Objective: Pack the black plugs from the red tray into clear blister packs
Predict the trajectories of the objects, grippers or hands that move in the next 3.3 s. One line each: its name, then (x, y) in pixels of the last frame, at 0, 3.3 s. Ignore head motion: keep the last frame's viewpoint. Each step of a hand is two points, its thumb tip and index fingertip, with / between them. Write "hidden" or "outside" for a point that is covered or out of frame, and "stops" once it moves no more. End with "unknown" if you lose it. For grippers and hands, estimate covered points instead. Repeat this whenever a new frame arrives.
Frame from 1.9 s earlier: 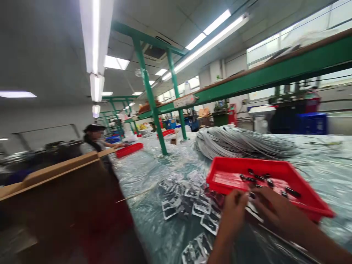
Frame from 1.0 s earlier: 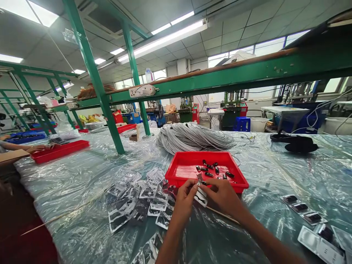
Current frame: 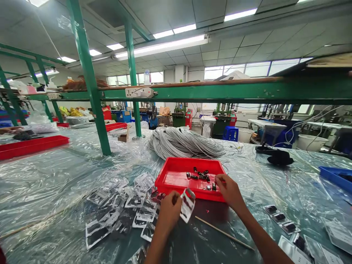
left hand: (182, 197)/(181, 201) (179, 186)/(180, 184)
right hand: (217, 178)/(215, 179) (195, 181)/(196, 186)

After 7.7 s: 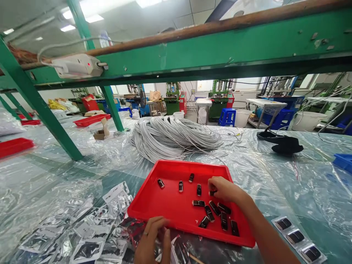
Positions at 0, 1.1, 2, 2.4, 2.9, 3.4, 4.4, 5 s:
clear blister pack with white card: (179, 253) (179, 253) (179, 253) (179, 253) (179, 253) (179, 253) (179, 253) (180, 239)
small black plug: hidden (178, 186) (172, 207) (170, 209) (168, 207) (167, 207) hidden hidden
left hand: (171, 219)/(173, 214) (183, 192)/(182, 190) (171, 212)/(175, 207) (169, 213)/(175, 206) (170, 211)/(177, 205) (170, 211)/(175, 201) (152, 210)/(156, 199) outside/(174, 253)
right hand: (218, 193)/(212, 192) (205, 211)/(195, 210) (201, 209)/(197, 218) (181, 200)/(180, 204) (171, 198)/(172, 202) (170, 199)/(167, 202) (201, 171)/(193, 171) (209, 246)/(195, 247)

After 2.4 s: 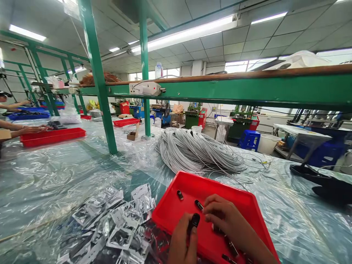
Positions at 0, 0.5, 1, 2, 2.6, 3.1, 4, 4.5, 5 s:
clear blister pack with white card: outside outside outside outside (200, 261) (204, 251) outside outside outside
left hand: (194, 225)/(198, 221) (196, 223)/(201, 220) (196, 223)/(200, 216) (179, 217)/(182, 207) outside outside/(199, 248) outside outside/(206, 258) outside/(205, 259)
right hand: (207, 215)/(206, 220) (200, 210)/(199, 214) (199, 211)/(195, 213) (231, 191)/(221, 189) outside outside/(203, 257) (218, 259)/(218, 256) (214, 262)/outside (211, 259)/(211, 261)

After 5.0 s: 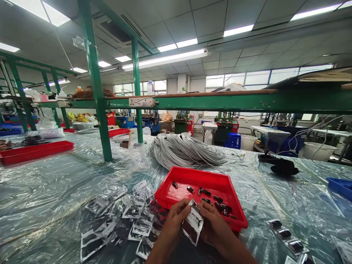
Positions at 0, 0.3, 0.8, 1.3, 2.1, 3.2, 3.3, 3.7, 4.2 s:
clear blister pack with white card: (193, 222) (192, 221) (183, 227) (178, 228) (170, 230) stops
thin wooden stick: (230, 263) (230, 263) (230, 263) (230, 263) outside outside outside outside outside
left hand: (192, 206)/(194, 208) (192, 205)/(194, 207) (186, 209)/(185, 214) (188, 206)/(190, 202) outside outside outside outside outside
right hand: (198, 205)/(198, 211) (198, 208)/(191, 203) (208, 193)/(206, 186) outside outside outside outside (239, 257)/outside outside

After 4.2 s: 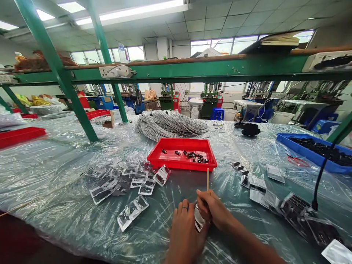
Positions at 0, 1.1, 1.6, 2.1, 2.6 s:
clear blister pack with white card: (199, 218) (197, 206) (185, 156) (175, 158) (177, 163)
thin wooden stick: (208, 185) (207, 176) (203, 178) (200, 180) (196, 182)
left hand: (203, 222)/(197, 212) (197, 215)/(192, 201) (184, 152)/(185, 156) (173, 152)/(176, 154) (177, 152)/(177, 159)
right hand: (196, 189)/(207, 210) (205, 187)/(212, 192) (185, 157)/(182, 150) (175, 155)/(173, 152) (180, 155)/(177, 156)

